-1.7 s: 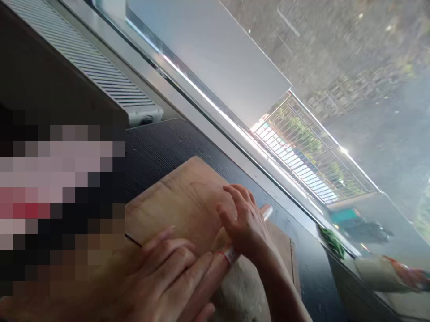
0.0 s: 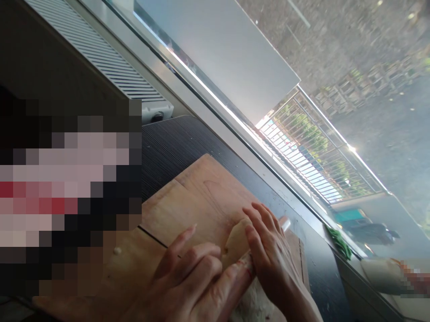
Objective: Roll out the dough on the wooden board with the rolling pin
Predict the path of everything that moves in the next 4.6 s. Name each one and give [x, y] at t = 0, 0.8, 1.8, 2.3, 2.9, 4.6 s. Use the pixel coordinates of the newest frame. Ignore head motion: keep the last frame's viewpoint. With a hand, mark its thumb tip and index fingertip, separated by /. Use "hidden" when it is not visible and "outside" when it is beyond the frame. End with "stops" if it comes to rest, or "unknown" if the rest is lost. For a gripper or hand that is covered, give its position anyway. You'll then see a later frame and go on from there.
wooden rolling pin with red label: [245, 267] [247, 265] [252, 294] [257, 287] [258, 285] [249, 297]
left hand: [225, 298]/[253, 266] [214, 282]/[240, 259] [252, 228]/[250, 211] [261, 226]/[256, 208] [259, 226]/[254, 205] [245, 282]/[242, 241]
right hand: [250, 225]/[241, 210] [265, 261]/[258, 240] outside outside outside/[284, 300] [278, 312]/[271, 280]

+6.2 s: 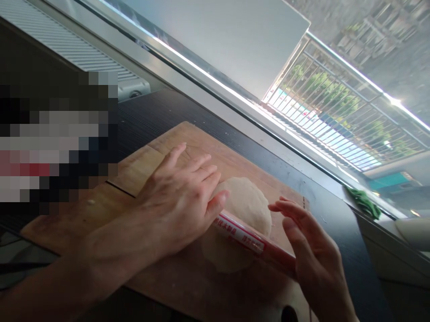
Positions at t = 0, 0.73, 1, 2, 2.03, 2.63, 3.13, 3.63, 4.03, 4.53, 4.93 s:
wooden rolling pin with red label: [239, 233] [236, 234] [234, 240] [246, 216] [245, 219] [246, 203] [247, 194] [240, 201] stops
left hand: [228, 191]/[233, 180] [223, 199]/[229, 179] [214, 214]/[227, 189] [240, 177]/[232, 170] [240, 179]/[233, 170] [252, 159]/[235, 166] [258, 154]/[246, 158] [235, 172]/[236, 166] [234, 171]/[236, 162] [237, 171]/[236, 162] [234, 167]/[236, 157]
right hand: [286, 226]/[276, 211] [281, 221]/[277, 202] [279, 254]/[271, 235] [294, 210]/[286, 196] [291, 215]/[283, 200] [285, 197]/[274, 187] [283, 204]/[274, 194] [274, 202]/[267, 194] [263, 212]/[259, 196] [267, 206]/[264, 192] [270, 206]/[269, 190]

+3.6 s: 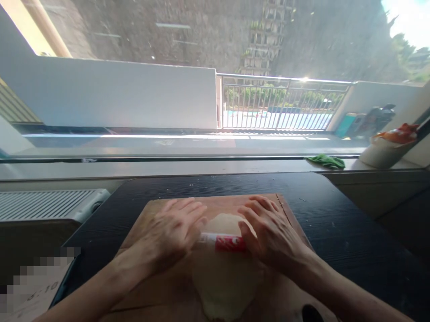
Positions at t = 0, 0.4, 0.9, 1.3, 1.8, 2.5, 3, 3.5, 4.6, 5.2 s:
wooden rolling pin with red label: [222, 241] [223, 245] [224, 243] [224, 242] [223, 258] [224, 264] [228, 242] [231, 234] [227, 258] [228, 259]
left hand: [205, 221]/[208, 210] [204, 220]/[206, 207] [206, 218]/[206, 207] [205, 215]/[206, 202] [206, 232]/[207, 217] [206, 246]/[210, 230] [210, 217]/[210, 212] [213, 206]/[212, 208] [213, 240]/[215, 224] [210, 236]/[213, 222]
right hand: [245, 224]/[239, 219] [242, 238]/[235, 225] [242, 231]/[238, 218] [244, 229]/[239, 215] [248, 265]/[236, 250] [249, 273]/[240, 255] [250, 225]/[244, 216] [246, 229]/[246, 220] [252, 266]/[242, 250] [255, 256]/[245, 244]

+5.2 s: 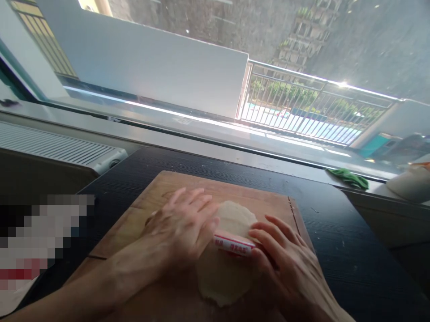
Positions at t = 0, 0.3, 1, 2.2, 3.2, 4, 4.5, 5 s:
wooden rolling pin with red label: [230, 244] [228, 214] [228, 208] [232, 216] [227, 231] [233, 243] [252, 236] [256, 225]
left hand: [215, 218]/[220, 205] [221, 179]/[219, 178] [221, 176]/[217, 175] [215, 195]/[215, 189] [207, 221]/[207, 202] [232, 213]/[228, 204] [254, 196]/[249, 193] [272, 195]/[264, 188]
right hand: [258, 249]/[250, 235] [258, 187]/[255, 188] [256, 182]/[254, 183] [256, 205]/[254, 205] [255, 247]/[252, 222] [276, 288]/[268, 258] [292, 285]/[279, 252] [292, 264]/[283, 243]

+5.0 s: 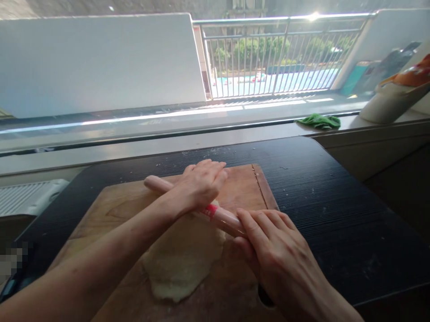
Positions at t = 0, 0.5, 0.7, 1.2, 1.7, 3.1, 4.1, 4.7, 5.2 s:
wooden rolling pin with red label: [210, 211] [202, 228] [208, 215] [204, 228] [205, 226] [206, 222] [211, 217] [208, 221] [217, 207]
left hand: [226, 173]/[225, 166] [218, 199]/[219, 184] [229, 177]/[227, 170] [221, 196]/[220, 182] [222, 192]/[220, 176] [217, 187]/[217, 174] [210, 182]/[208, 167] [204, 185]/[204, 173] [224, 167]/[218, 157]
right hand: [243, 240]/[235, 222] [240, 260]/[232, 233] [249, 247]/[241, 220] [246, 257]/[236, 233] [249, 260]/[239, 232] [248, 262]/[240, 236] [256, 251]/[249, 226] [259, 256]/[244, 233] [263, 248]/[255, 222]

